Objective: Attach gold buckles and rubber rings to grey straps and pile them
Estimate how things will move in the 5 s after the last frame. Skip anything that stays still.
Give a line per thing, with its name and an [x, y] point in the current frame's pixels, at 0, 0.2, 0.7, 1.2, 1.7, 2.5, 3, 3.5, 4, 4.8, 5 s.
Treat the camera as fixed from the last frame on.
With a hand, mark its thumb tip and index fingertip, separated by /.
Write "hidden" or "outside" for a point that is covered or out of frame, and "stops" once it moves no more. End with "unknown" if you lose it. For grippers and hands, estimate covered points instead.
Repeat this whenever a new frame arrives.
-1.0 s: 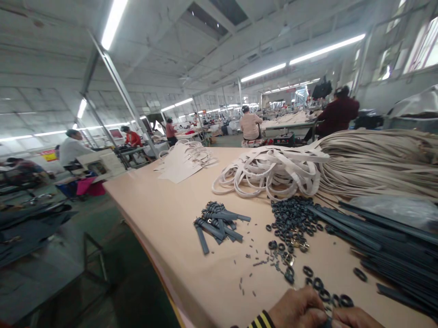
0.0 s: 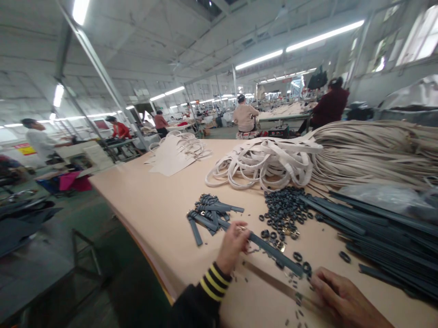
grey strap with buckle: [268, 249] [214, 211] [209, 210] [197, 223] stops
grey strap: [393, 283] [393, 283] [423, 284] [421, 285] [345, 257] [312, 278] [330, 273] [324, 326] [326, 312] [315, 294] [316, 295]
left hand: [250, 232]/[246, 229] [209, 206]/[208, 206] [199, 207]/[195, 205] [200, 216]/[194, 212] [250, 235]/[250, 233] [275, 250]/[276, 261] [278, 255]/[285, 274] [280, 254]/[280, 267] [285, 259]/[284, 273] [291, 286]/[298, 288] [291, 288]/[298, 291]
right hand: [309, 282]/[316, 297] [316, 264]/[319, 278] [398, 271]/[392, 268] [401, 277]/[398, 274] [339, 259]/[337, 263] [306, 278]/[295, 270] [326, 265]/[323, 273] [299, 297]/[311, 312] [297, 281]/[297, 284] [293, 287]/[295, 290] [291, 286]/[296, 290]

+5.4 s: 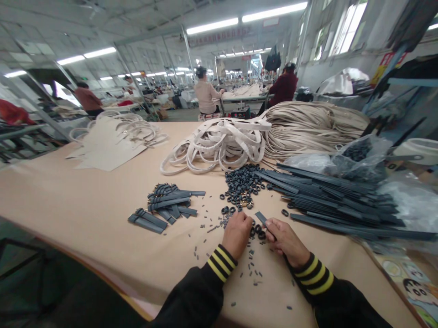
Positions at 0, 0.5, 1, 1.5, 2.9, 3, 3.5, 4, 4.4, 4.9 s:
grey strap: [270, 229] [266, 230] [257, 234] [254, 243] [259, 228] [259, 227] [257, 229] [261, 227] [259, 235] [260, 235]
dark rubber ring: hidden [246, 221] [246, 225] [251, 242] hidden hidden hidden hidden hidden hidden
gold buckle: [239, 218] [239, 218] [239, 218] [239, 218] hidden hidden [237, 211] [238, 218] [246, 234] [248, 234]
left hand: [248, 225]/[252, 228] [251, 220]/[249, 225] [247, 224]/[242, 223] [247, 239]/[245, 237] [240, 220]/[245, 220] [239, 218]/[244, 219] [236, 218]/[240, 221] [241, 215]/[238, 222] [251, 230]/[247, 239] [250, 231]/[245, 240]
right hand: [265, 220]/[264, 228] [262, 223]/[262, 233] [259, 232]/[262, 242] [256, 241]/[262, 251] [261, 227]/[260, 233] [261, 227]/[260, 233] [259, 229]/[259, 235] [258, 230]/[260, 234] [252, 239]/[252, 242] [251, 239]/[255, 247]

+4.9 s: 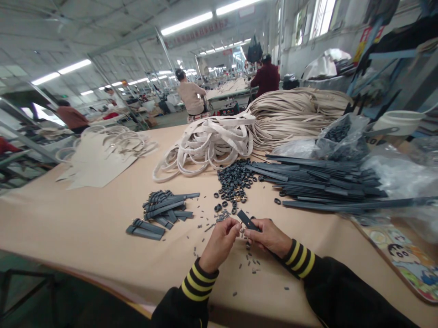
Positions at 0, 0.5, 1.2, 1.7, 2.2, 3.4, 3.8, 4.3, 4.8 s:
grey strap: [253, 227] [249, 230] [241, 232] [239, 230] [238, 231] [241, 237] [240, 245] [250, 240] [249, 243]
gold buckle: [241, 228] [234, 219] [245, 237] [243, 236] [242, 236] [247, 230] [246, 238] [239, 243] hidden
left hand: [242, 225]/[239, 234] [234, 218]/[232, 227] [243, 231]/[243, 239] [243, 231]/[243, 234] [240, 230]/[241, 233] [236, 234]/[244, 234] [250, 243]/[249, 241] [241, 236]/[241, 242] [239, 232]/[234, 240]
right hand: [244, 232]/[250, 239] [247, 228]/[245, 231] [246, 234]/[248, 234] [247, 235]/[244, 237] [245, 234]/[245, 238] [245, 237]/[252, 230] [244, 245]/[250, 233] [248, 247]/[250, 247] [244, 251]/[247, 258]

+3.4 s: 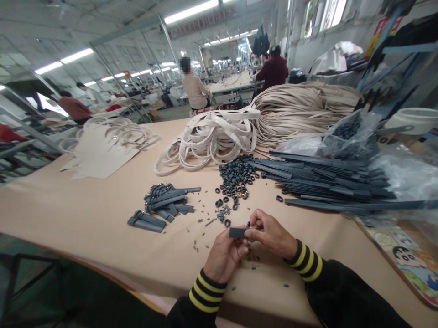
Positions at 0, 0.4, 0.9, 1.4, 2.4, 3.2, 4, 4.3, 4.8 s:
grey strap: [242, 233] [240, 241] [250, 237] [249, 240] [240, 246] [244, 230] [252, 222] [251, 223] [249, 216]
gold buckle: [248, 227] [247, 235] [240, 239] hidden hidden [229, 231] stops
dark rubber ring: hidden hidden hidden [227, 223] [223, 221] [247, 229] [245, 227] [244, 228] [240, 225]
left hand: [236, 230]/[244, 230] [250, 240]/[249, 238] [241, 233]/[241, 239] [240, 229]/[234, 236] [238, 242]/[237, 246] [237, 229]/[235, 236] stops
right hand: [246, 233]/[252, 227] [244, 241]/[250, 230] [248, 243]/[250, 243] [244, 247]/[246, 255] [227, 223]/[229, 223] [251, 230]/[249, 230] [247, 229]/[246, 230] [246, 229]/[245, 225] [243, 226]/[244, 224]

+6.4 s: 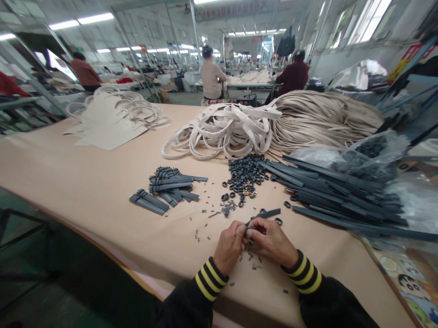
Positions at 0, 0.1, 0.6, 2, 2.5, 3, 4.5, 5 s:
grey strap: [261, 217] [262, 217] [257, 232] [252, 236] [206, 212] [165, 190] [146, 211] [146, 211]
grey strap: hidden hidden [316, 219] [316, 219] [328, 214] [328, 214] [266, 256] [258, 268]
gold buckle: [237, 228] [237, 229] [236, 230] hidden hidden hidden [133, 198] [133, 198]
right hand: [248, 231]/[248, 235] [249, 231]/[248, 236] [265, 232]/[265, 232] [250, 238]/[250, 252] [312, 213]/[309, 210] [303, 209]/[301, 214] [250, 237]/[254, 239] [248, 248]/[253, 247]

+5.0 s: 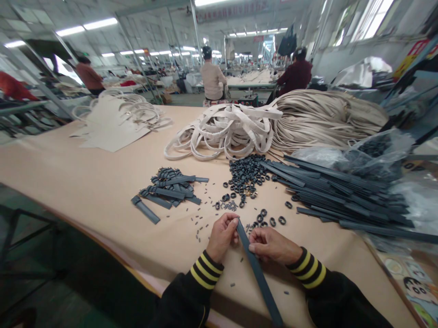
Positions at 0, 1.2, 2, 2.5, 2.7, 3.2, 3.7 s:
grey strap: [257, 269] [263, 250] [258, 247] [255, 228] stops
left hand: [238, 219]/[237, 219] [235, 216]/[233, 225] [247, 239]/[249, 240] [235, 217]/[235, 219] [230, 212]/[233, 210] [217, 207]/[219, 209] unknown
right hand: [248, 248]/[253, 248] [255, 239]/[255, 236] [246, 242]/[249, 243] [255, 233]/[258, 235] [255, 228]/[259, 237] [255, 225]/[264, 243] [255, 227]/[258, 237]

